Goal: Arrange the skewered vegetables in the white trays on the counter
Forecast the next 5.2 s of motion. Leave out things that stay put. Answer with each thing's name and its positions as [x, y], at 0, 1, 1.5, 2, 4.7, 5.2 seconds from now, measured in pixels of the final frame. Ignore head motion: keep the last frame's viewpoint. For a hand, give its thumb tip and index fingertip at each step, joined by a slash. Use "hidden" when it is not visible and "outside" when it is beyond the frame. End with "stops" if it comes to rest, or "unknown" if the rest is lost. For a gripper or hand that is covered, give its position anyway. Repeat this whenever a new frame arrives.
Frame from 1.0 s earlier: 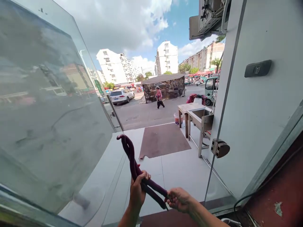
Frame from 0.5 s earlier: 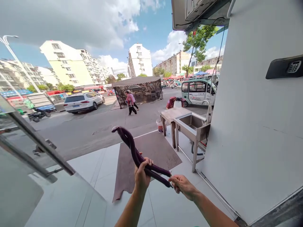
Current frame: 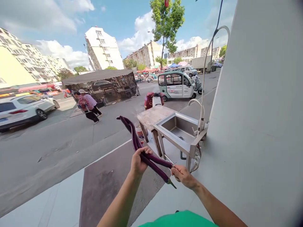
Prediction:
bunch of long purple eggplants: [143, 154] [161, 103] [160, 109] [131, 111] hidden hidden
left hand: [147, 148]/[144, 145] [163, 102]/[163, 101] [156, 102]/[156, 102] [132, 108]/[132, 108] unknown

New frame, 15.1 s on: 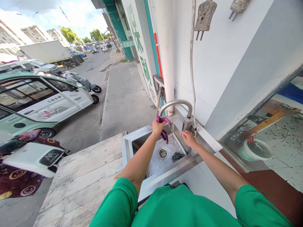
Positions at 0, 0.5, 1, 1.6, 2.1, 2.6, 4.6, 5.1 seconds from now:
bunch of long purple eggplants: [162, 129] [163, 130] [162, 130] [140, 142] [151, 141] [241, 207] hidden outside
left hand: [166, 121]/[164, 121] [167, 121]/[166, 120] [166, 122]/[164, 122] [141, 133]/[139, 134] unknown
right hand: [183, 135]/[179, 134] [183, 136]/[178, 135] [182, 137]/[178, 135] [162, 160]/[161, 151] [147, 151]/[151, 137] outside/[254, 221] outside outside

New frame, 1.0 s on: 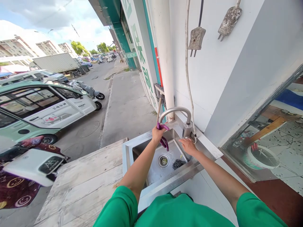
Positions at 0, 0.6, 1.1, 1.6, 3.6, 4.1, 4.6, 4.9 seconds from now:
bunch of long purple eggplants: [162, 137] [140, 149] [150, 148] [242, 217] hidden outside outside outside
left hand: [166, 128]/[164, 129] [141, 140]/[139, 141] unknown
right hand: [183, 144]/[178, 141] [162, 167]/[162, 158] [147, 157]/[151, 144] outside outside outside outside outside

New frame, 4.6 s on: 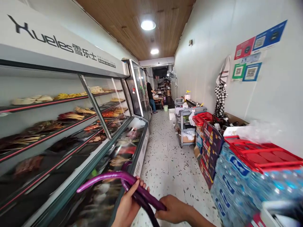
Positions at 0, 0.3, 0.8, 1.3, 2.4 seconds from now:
bunch of long purple eggplants: [136, 188] [145, 135] [158, 109] [153, 105] [156, 97]
left hand: [141, 181]/[139, 178] [147, 130]/[146, 131] [158, 106]/[159, 106] [150, 103]/[150, 104] [157, 96]/[157, 96]
right hand: [157, 218]/[167, 214] [156, 149]/[158, 150] [159, 113]/[160, 116] [156, 105]/[155, 108] [158, 99]/[158, 99]

